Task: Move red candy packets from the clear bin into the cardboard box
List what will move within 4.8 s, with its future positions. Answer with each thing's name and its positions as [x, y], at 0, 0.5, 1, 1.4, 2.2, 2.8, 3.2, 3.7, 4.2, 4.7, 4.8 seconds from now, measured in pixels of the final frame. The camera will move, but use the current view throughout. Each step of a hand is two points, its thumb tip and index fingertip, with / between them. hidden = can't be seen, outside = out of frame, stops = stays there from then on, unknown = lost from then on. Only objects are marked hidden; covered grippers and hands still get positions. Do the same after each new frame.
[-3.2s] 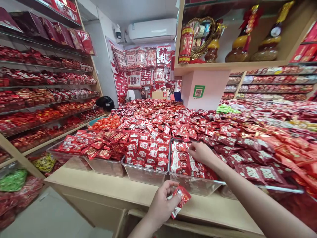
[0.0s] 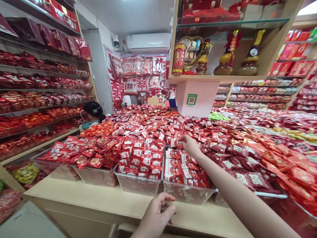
red and white candy packet: [177, 143] [173, 148] stops
left hand: [175, 206]/[176, 202] [176, 209]/[177, 205] [176, 209]/[177, 206] [176, 209]/[177, 206] stops
right hand: [183, 142]/[181, 140] [178, 146]/[176, 147] [184, 152]/[184, 152] [186, 152]/[182, 152] [188, 152]/[187, 153] [182, 154]/[187, 155] [191, 151]/[193, 147] [194, 152]/[195, 147] [197, 150]/[200, 145] [193, 149]/[194, 147] [187, 150]/[189, 149]

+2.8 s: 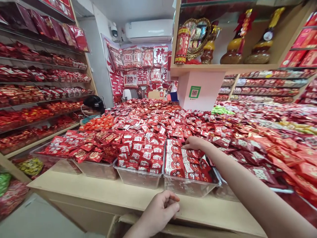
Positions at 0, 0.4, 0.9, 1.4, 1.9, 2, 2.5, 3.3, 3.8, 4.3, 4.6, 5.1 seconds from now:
left hand: [178, 205]/[179, 202] [178, 205]/[179, 201] [178, 205]/[179, 202] [178, 204]/[179, 202] [178, 204]/[179, 202] [177, 205]/[178, 202] [178, 205]/[179, 202] [178, 205]/[178, 202] [177, 207]/[178, 203] [178, 206]/[178, 203] [178, 204]/[179, 202] [187, 153]/[184, 146]
right hand: [182, 148]/[187, 149] [192, 145]/[194, 142] [195, 146]/[196, 141] [198, 144]/[201, 139] [194, 143]/[195, 141] [188, 144]/[190, 143] [184, 147]/[185, 147] [184, 148]/[186, 146] [183, 149]/[185, 150] [186, 149]/[188, 148] [188, 148]/[191, 146] [191, 144]/[191, 142]

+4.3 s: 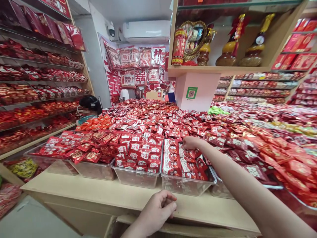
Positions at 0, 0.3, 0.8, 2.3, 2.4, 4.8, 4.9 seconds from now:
left hand: [175, 205]/[176, 201] [175, 203]/[176, 200] [184, 152]/[181, 146] [188, 142]/[186, 140] [188, 144]/[186, 142] [188, 166]/[186, 165] [189, 166]/[186, 164]
right hand: [183, 149]/[185, 148] [185, 148]/[188, 146] [188, 144]/[188, 142] [193, 139]/[192, 138] [195, 139]/[193, 138] [214, 183]/[204, 180] [196, 171]/[193, 176]

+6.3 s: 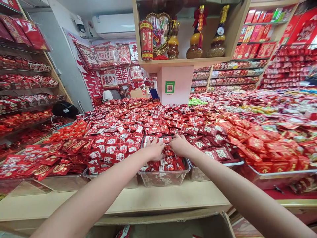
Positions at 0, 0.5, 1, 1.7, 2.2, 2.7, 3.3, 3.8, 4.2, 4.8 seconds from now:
left hand: [167, 156]/[167, 146] [167, 157]/[167, 144] [167, 167]/[170, 147] [171, 213]/[180, 207] unknown
right hand: [170, 147]/[172, 148] [172, 158]/[173, 158] [177, 162]/[177, 164] [176, 144]/[178, 146] [162, 219]/[161, 226] [153, 169]/[154, 167] [157, 166]/[156, 166] [174, 147]/[173, 147] [166, 157]/[166, 157] [160, 158]/[160, 159]

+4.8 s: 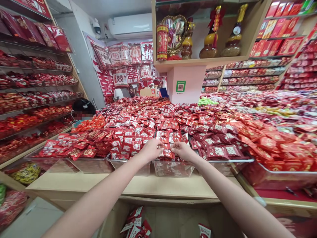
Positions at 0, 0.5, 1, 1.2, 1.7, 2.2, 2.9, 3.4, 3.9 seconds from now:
left hand: [163, 149]/[164, 147] [162, 155]/[162, 157] [160, 162]/[166, 162] [156, 187]/[164, 187] [153, 157]/[157, 158] [161, 155]/[161, 156] [160, 156]/[161, 154] [166, 152]/[163, 151] [168, 153]/[163, 152]
right hand: [172, 149]/[171, 150] [169, 155]/[169, 155] [175, 172]/[173, 175] [184, 210]/[182, 217] [168, 156]/[169, 158] [184, 145]/[184, 148] [181, 142]/[180, 143] [186, 140]/[185, 142] [184, 152]/[181, 153]

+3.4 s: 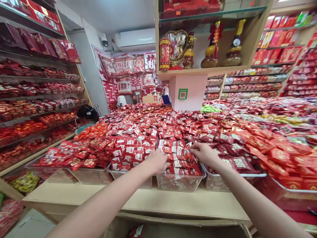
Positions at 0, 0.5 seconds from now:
right hand: [191, 150]/[190, 152] [189, 163]/[186, 164]

